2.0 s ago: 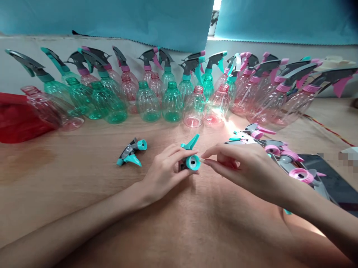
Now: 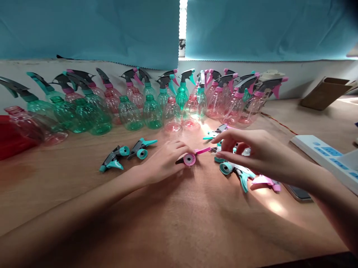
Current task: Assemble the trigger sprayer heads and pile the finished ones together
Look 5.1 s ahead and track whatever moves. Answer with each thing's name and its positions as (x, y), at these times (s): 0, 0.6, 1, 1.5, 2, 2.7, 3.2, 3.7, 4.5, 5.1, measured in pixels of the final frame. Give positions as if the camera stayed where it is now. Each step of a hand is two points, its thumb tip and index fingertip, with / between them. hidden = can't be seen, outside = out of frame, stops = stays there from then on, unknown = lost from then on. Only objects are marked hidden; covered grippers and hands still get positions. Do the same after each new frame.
pink and grey sprayer head: (190, 157) (166, 163) (166, 162) (168, 162) (170, 163) stops
left hand: (190, 163)/(195, 157) (175, 172)/(172, 162) (172, 171)/(171, 157) (172, 171)/(175, 156) (171, 171)/(178, 159) (172, 172)/(180, 159) (172, 173)/(180, 165) (170, 175)/(178, 171) (172, 172)/(178, 165) (172, 172)/(177, 164)
right hand: (218, 157)/(214, 150) (175, 167)/(175, 172) (173, 172)/(170, 173) (177, 165)/(174, 172) (189, 166)/(183, 172) (180, 164)/(177, 169) (179, 165)/(176, 167) (181, 172)/(176, 174) (177, 175)/(174, 176) (175, 164)/(180, 163)

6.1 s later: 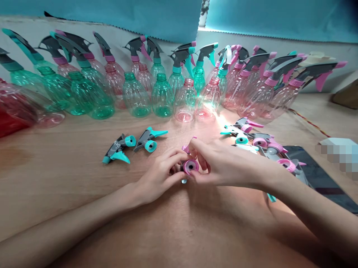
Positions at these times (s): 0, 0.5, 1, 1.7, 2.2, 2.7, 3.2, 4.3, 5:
pink and grey sprayer head: (189, 163) (186, 162) (181, 160) stops
left hand: (189, 172)/(193, 169) (191, 172)/(193, 164) (188, 170)/(190, 161) (183, 172)/(190, 166) (185, 175)/(192, 171) (187, 171)/(191, 162) stops
right hand: (195, 171)/(198, 164) (200, 169)/(201, 172) (194, 163)/(189, 167) (194, 169)/(188, 167) (192, 170)/(189, 177) (199, 162)/(198, 166) (195, 164)/(196, 168) (201, 165)/(192, 165) (199, 166)/(193, 164)

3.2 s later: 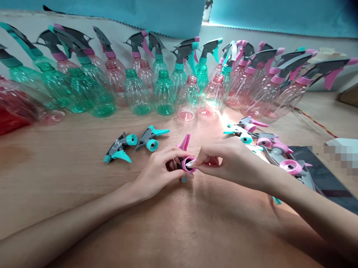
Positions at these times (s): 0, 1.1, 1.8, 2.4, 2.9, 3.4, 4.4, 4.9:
pink and grey sprayer head: (186, 161) (186, 161) (186, 161) (184, 161) (171, 180) (78, 200) (139, 161) (141, 161)
left hand: (191, 172)/(194, 162) (188, 171)/(194, 162) (190, 172)/(195, 164) (191, 175)/(197, 161) (180, 194)/(183, 173) (96, 207)/(105, 183) (134, 176)/(146, 170) (199, 171)/(201, 160)
right hand: (198, 164)/(199, 168) (204, 165)/(195, 165) (202, 166)/(195, 164) (195, 169)/(192, 172) (197, 169)/(195, 171) (190, 182)/(190, 169) (200, 172)/(196, 160) (243, 152)/(242, 139)

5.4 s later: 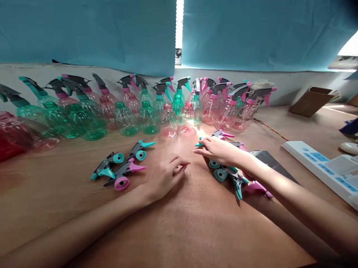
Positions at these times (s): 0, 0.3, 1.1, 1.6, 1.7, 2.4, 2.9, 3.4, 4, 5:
teal and grey sprayer head: (205, 144) (184, 161) (178, 172) (174, 172) (172, 170) (161, 167) (164, 174) stops
pink and grey sprayer head: (222, 136) (222, 136) (201, 148) (203, 148) (202, 148) (193, 148) stops
left hand: (184, 168)/(190, 167) (174, 162)/(179, 156) (183, 170)/(182, 160) (179, 171)/(179, 163) (174, 168)/(178, 160) (162, 171)/(162, 160) (162, 174)/(168, 167) (161, 172)/(169, 162) stops
right hand: (193, 152)/(199, 151) (189, 150)/(186, 144) (193, 153)/(194, 149) (200, 157)/(201, 160) (197, 156)/(198, 158) (171, 171)/(173, 170) (170, 173)/(173, 168) (169, 172)/(175, 167) (170, 175)/(167, 155) (168, 175)/(160, 161)

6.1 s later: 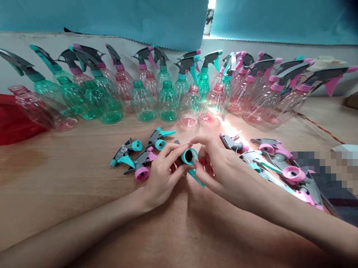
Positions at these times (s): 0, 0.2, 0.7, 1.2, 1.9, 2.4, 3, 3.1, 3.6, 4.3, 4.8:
teal and grey sprayer head: (189, 160) (189, 161) (188, 162) (190, 164) (190, 164) (190, 164) (190, 165) (190, 166) (191, 166) (191, 168) (163, 201)
left hand: (190, 162)/(194, 147) (192, 163)/(194, 146) (193, 163)/(195, 148) (194, 167)/(197, 149) (194, 168)/(197, 149) (193, 167)/(196, 150) (191, 165)/(197, 152) (191, 166)/(198, 151) (191, 166)/(197, 151) (194, 168)/(196, 154) (173, 184)/(169, 162)
right hand: (199, 165)/(190, 148) (200, 160)/(201, 155) (203, 159)/(201, 158) (201, 162)/(205, 178) (203, 161)/(198, 158) (208, 161)/(193, 159) (200, 166)/(192, 162) (202, 165)/(193, 160) (201, 165)/(193, 160) (197, 165)/(192, 159) (218, 158)/(210, 156)

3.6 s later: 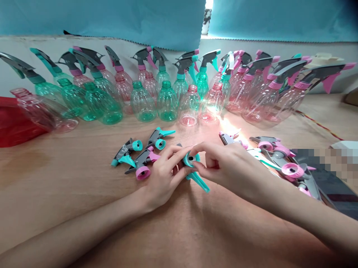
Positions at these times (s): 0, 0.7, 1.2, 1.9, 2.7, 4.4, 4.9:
teal and grey sprayer head: (190, 164) (190, 165) (167, 189) (124, 180) (134, 186) stops
pink and grey sprayer head: (230, 139) (230, 139) (230, 139) (230, 139) (230, 139) (197, 154) (196, 162)
left hand: (191, 165)/(197, 150) (193, 166)/(196, 152) (173, 182)/(169, 161) (125, 168)/(119, 170) (190, 163)/(188, 157) (203, 165)/(211, 160) (202, 171)/(211, 158)
right hand: (201, 163)/(192, 158) (197, 163)/(191, 157) (217, 156)/(209, 153) (204, 165)/(201, 159) (243, 146)/(238, 133) (247, 160)/(237, 155) unknown

